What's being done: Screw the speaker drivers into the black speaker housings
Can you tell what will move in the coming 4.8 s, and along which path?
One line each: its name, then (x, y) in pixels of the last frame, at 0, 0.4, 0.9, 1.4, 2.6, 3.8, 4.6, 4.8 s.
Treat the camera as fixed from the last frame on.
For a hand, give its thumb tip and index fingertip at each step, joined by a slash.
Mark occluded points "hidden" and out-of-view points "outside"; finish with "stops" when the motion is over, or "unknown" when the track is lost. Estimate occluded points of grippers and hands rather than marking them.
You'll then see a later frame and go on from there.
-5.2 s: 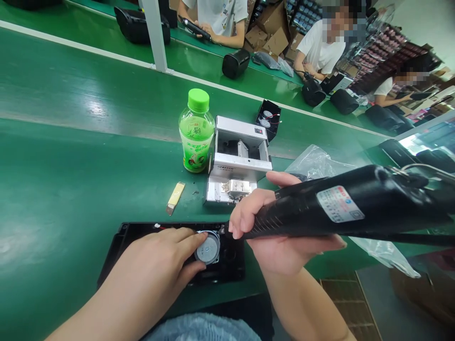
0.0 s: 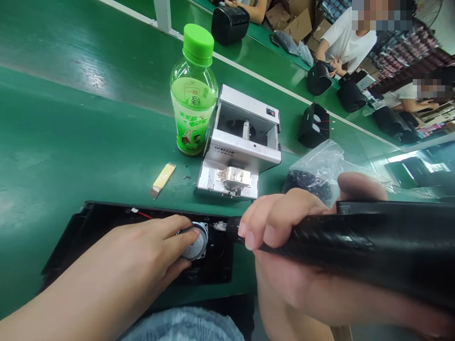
black electric screwdriver: (352, 242) (353, 236) (350, 228) hidden hidden hidden hidden hidden
left hand: (190, 247)/(198, 244) (193, 245)/(198, 256) (189, 244)/(199, 244) (187, 246)/(203, 243) (174, 250)/(189, 235) (186, 248)/(197, 234) (186, 251)/(198, 234) (183, 253)/(197, 237)

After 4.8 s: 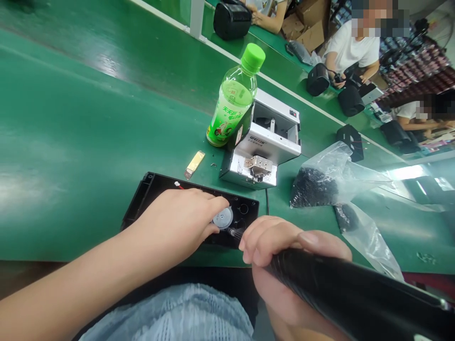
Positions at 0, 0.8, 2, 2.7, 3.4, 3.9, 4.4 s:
black electric screwdriver: (341, 289) outside (283, 137) (268, 135) hidden (405, 97) hidden
black speaker housing: (192, 212) (192, 212) (192, 212) (192, 212) (200, 214) (214, 218) (217, 214)
silver speaker driver with red wire: (223, 216) (223, 216) (223, 216) (223, 216) (220, 214) (234, 214) (233, 216)
left hand: (211, 223)/(222, 212) (204, 240)/(217, 222) (215, 254)/(222, 233) (212, 258)/(223, 231) (162, 218)/(174, 179) (186, 226)/(186, 184) (200, 206)/(204, 175)

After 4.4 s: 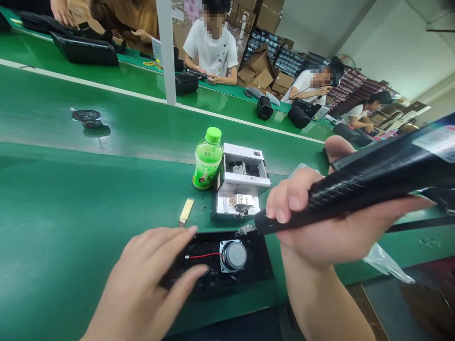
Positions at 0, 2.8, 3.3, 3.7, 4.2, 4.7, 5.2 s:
black electric screwdriver: (355, 185) hidden (267, 251) (283, 218) (292, 197) stops
silver speaker driver with red wire: (87, 117) (87, 117) (87, 117) (129, 124) (85, 218) (145, 238) (207, 260)
left hand: (198, 260)/(197, 230) (203, 294)/(195, 244) (140, 140)/(129, 128) (147, 125)/(139, 121) (100, 218)/(96, 199) unknown
right hand: outside/(339, 139) (246, 305)/(228, 305) unknown

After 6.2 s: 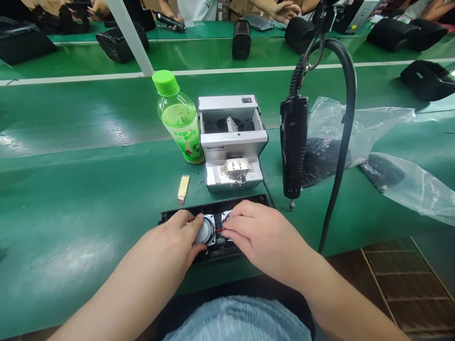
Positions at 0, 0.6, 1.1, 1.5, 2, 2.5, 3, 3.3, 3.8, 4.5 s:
black electric screwdriver: (294, 147) (294, 147) (294, 147) (294, 147) (293, 149) (348, 134) hidden (269, 58) hidden (206, 141)
left hand: (194, 240)/(204, 220) (197, 241)/(202, 225) (204, 237)/(206, 224) (201, 240)/(205, 220) (195, 251)/(201, 229) (194, 255)/(194, 237) (197, 256)/(196, 240) stops
right hand: (224, 229)/(224, 235) (225, 231)/(227, 238) (227, 228)/(225, 237) (227, 235)/(225, 233) (285, 149)/(301, 129) (401, 96)/(326, 120) unknown

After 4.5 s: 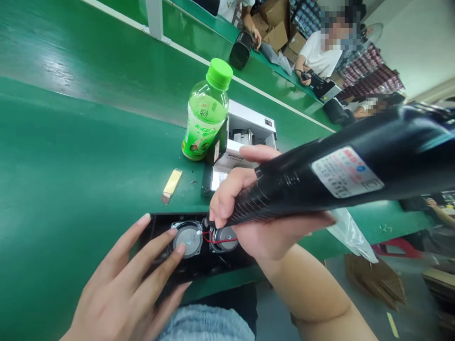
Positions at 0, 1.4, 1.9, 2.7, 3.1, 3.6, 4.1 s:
left hand: (180, 267)/(185, 250) (179, 262)/(184, 247) (177, 264)/(185, 248) (173, 264)/(147, 216) (176, 267)/(144, 214) (181, 274)/(142, 217) (184, 275)/(139, 218)

